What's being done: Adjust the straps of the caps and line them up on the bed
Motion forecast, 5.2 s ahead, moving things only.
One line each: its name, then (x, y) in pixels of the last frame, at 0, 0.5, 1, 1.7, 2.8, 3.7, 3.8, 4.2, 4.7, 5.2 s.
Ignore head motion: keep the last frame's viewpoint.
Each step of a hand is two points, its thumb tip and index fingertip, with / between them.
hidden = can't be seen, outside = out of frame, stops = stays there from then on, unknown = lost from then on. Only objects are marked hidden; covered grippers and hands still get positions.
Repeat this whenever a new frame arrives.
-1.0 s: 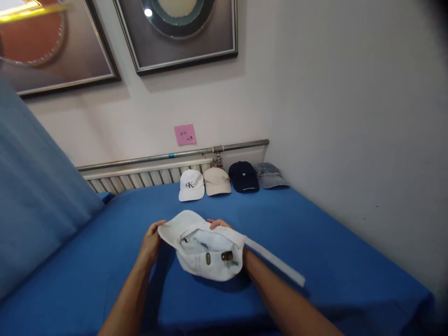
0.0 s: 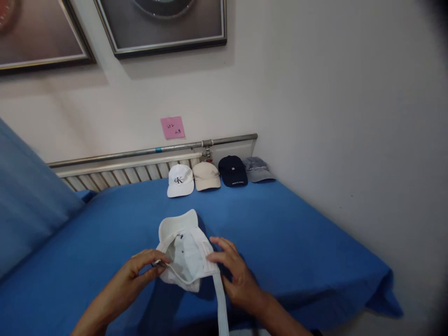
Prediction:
white baseball cap with brass buckle: (187, 251) (183, 254) (180, 256) (185, 260) stops
left hand: (165, 265)/(171, 265) (157, 253)/(166, 252) (170, 256)/(174, 257) (171, 259)/(172, 257) (170, 263)/(172, 261) (177, 261)/(177, 258) (176, 262)/(175, 260) (172, 273)/(171, 269) (177, 270)/(175, 267) (181, 265)/(177, 265)
right hand: (215, 270)/(207, 259) (205, 261)/(193, 256) (191, 309)/(189, 316) (194, 250)/(191, 253) (187, 263)/(188, 263) (187, 267)/(189, 270) (186, 269)/(189, 273) (183, 276)/(185, 279) (188, 277)/(190, 280) (182, 285)/(183, 270)

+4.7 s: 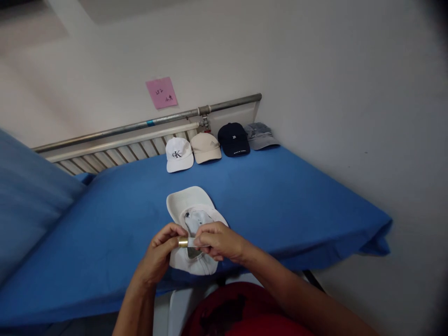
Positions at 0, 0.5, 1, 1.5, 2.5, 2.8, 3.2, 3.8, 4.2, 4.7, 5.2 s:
left hand: (185, 237)/(182, 235) (188, 233)/(184, 233) (192, 245)/(188, 237) (190, 244)/(189, 234) (190, 243)/(189, 234) (189, 241)/(187, 233) (188, 241)/(187, 233) (189, 242)/(187, 233) (189, 239)/(189, 233) (187, 246)/(181, 236) (185, 243)/(181, 237)
right hand: (196, 243)/(199, 245) (191, 250)/(190, 237) (198, 237)/(197, 235) (202, 237)/(204, 238) stops

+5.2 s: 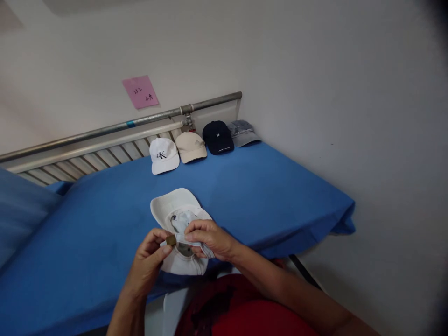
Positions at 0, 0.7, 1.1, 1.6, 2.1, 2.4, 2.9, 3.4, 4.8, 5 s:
left hand: (170, 245)/(166, 240) (171, 243)/(170, 239) (175, 245)/(170, 238) (175, 245)/(174, 234) (172, 245)/(169, 236) (171, 243)/(171, 236) (172, 240)/(173, 234) stops

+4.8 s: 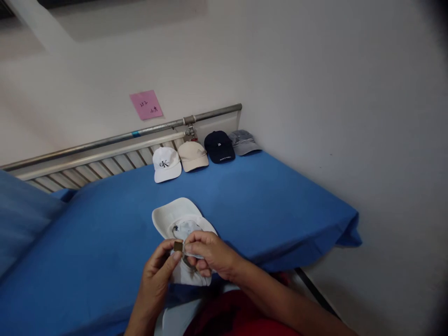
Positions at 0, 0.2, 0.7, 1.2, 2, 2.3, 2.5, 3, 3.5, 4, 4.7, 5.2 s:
left hand: (178, 252)/(178, 243) (176, 252)/(177, 244) (179, 256)/(177, 246) (181, 257)/(181, 249) (182, 257)/(184, 251) (182, 258)/(182, 251) (183, 257)/(184, 249) (186, 260)/(186, 252) (170, 250)/(175, 264) (179, 256)/(172, 273) (172, 259)/(162, 275) (170, 237)/(183, 244)
right hand: (183, 247)/(187, 248) (184, 249)/(187, 250) (184, 251)/(186, 252) (187, 255)/(188, 254) (186, 255)/(188, 244) (188, 257)/(186, 245) (187, 255)/(187, 244) (189, 257)/(189, 246) (189, 258)/(186, 252) (181, 277)/(178, 264) (194, 264)/(183, 258) (196, 259)/(193, 251)

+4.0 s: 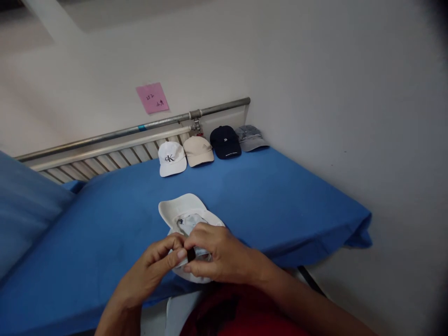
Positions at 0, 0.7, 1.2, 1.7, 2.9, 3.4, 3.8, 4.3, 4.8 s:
white baseball cap with brass buckle: (191, 236) (190, 237) (190, 237) (190, 235) (170, 197) stops
left hand: (184, 248)/(178, 263) (178, 250)/(168, 265) (175, 229)/(189, 237) (180, 232)/(178, 236) (174, 190)/(173, 201) (173, 198)/(174, 204) stops
right hand: (187, 268)/(184, 255) (199, 257)/(189, 250) (201, 251)/(199, 244) (202, 235)/(206, 226) (177, 201)/(173, 197) (176, 200)/(178, 202) stops

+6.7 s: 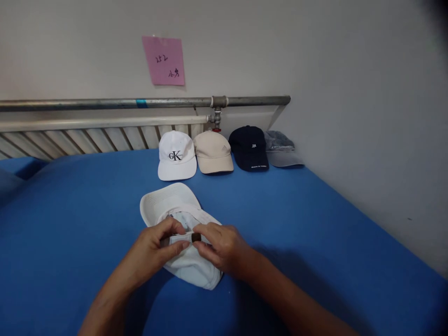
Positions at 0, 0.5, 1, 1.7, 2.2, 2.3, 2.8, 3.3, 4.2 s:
left hand: (188, 242)/(183, 238) (190, 239)/(174, 245) (191, 242)/(176, 247) (182, 245)/(188, 225) (178, 261)/(180, 262) (180, 258)/(185, 257) (184, 251)/(194, 245) (186, 235)/(187, 221) (194, 239)/(188, 227)
right hand: (198, 241)/(194, 236) (193, 249)/(193, 240) (192, 247)/(192, 243) (193, 244)/(189, 237) (193, 255)/(192, 253) (195, 252)/(195, 250) (200, 253)/(199, 254) (198, 240)/(199, 241) (200, 243)/(198, 255)

